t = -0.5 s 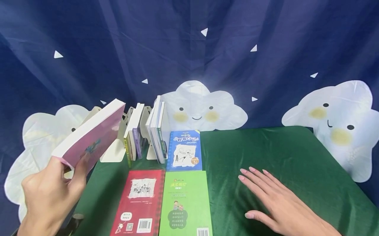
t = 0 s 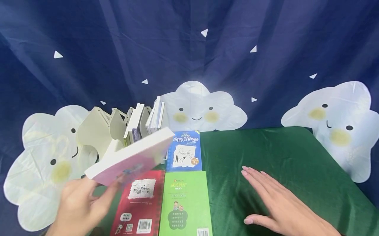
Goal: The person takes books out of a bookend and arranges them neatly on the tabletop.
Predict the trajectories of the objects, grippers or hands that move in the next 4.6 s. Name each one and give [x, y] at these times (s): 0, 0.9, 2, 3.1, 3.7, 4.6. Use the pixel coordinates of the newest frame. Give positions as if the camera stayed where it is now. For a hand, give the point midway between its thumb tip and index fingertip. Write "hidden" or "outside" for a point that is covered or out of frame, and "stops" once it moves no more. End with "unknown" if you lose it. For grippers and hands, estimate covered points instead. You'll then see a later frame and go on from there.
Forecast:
pink paperback book: [128, 156] [205, 194] [211, 172] [220, 139] [218, 143] [217, 149]
right hand: [247, 198] [233, 201] [231, 172] [232, 138] [228, 141] [228, 147]

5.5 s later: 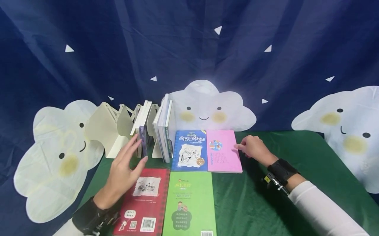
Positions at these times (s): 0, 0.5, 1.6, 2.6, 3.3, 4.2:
green and yellow cartoon book: [134, 128] [134, 128] [134, 128] [138, 132] [129, 129] [109, 122]
left hand: [142, 151] [133, 142] [137, 144] [133, 145] [119, 138] [97, 135]
right hand: [238, 150] [249, 149] [258, 188] [256, 193] [256, 192] [254, 190]

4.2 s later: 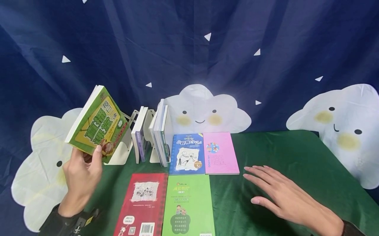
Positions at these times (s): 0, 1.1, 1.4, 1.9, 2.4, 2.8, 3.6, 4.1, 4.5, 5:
green and yellow cartoon book: [99, 125] [122, 138] [134, 145] [182, 168] [206, 188] [213, 195] [218, 190] [242, 147] [249, 137] [257, 134]
right hand: [250, 189] [249, 184] [248, 184] [243, 187] [231, 193] [231, 202] [239, 189] [259, 154] [265, 141] [270, 133]

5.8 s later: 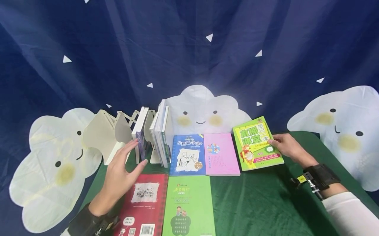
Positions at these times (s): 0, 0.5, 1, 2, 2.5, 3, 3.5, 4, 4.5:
green and yellow cartoon book: [258, 144] [256, 148] [254, 149] [254, 153] stops
left hand: [139, 153] [132, 149] [128, 147] [135, 145] [137, 144] [135, 144] [135, 144] [134, 146] [129, 150]
right hand: [269, 141] [267, 145] [265, 146] [266, 154] [266, 155] [265, 157] [264, 163] [253, 167] [250, 169]

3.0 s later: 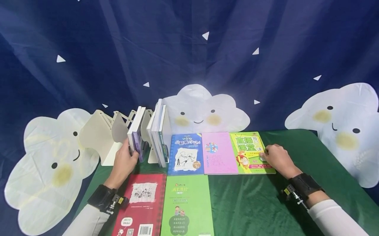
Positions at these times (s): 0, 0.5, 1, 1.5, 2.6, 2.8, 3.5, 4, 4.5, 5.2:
pale lavender book with a red deer: [134, 132] [133, 133] [132, 132] [129, 134] [112, 137] [108, 136] [94, 139] [103, 147] [144, 160] [192, 177]
left hand: [132, 145] [132, 145] [131, 146] [126, 150] [106, 158] [102, 158] [90, 163] [99, 170] [136, 179] [174, 186]
right hand: [263, 155] [262, 161] [252, 166] [248, 167] [248, 169] [248, 169] [248, 169] [247, 171] [242, 170] [230, 181]

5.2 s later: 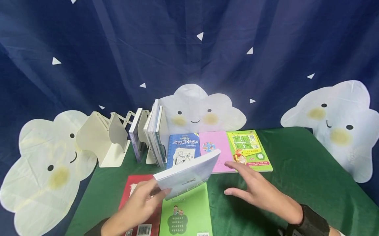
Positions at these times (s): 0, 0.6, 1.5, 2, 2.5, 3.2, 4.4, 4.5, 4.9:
pale lavender book with a red deer: [187, 175] [208, 182] [219, 183] [226, 185] [234, 188] [236, 202] [233, 205] stops
left hand: [172, 185] [190, 188] [198, 185] [190, 178] [168, 166] [150, 159] [132, 136] [134, 136] [135, 134]
right hand: [227, 179] [224, 181] [237, 180] [242, 176] [246, 177] [246, 194] [247, 206] stops

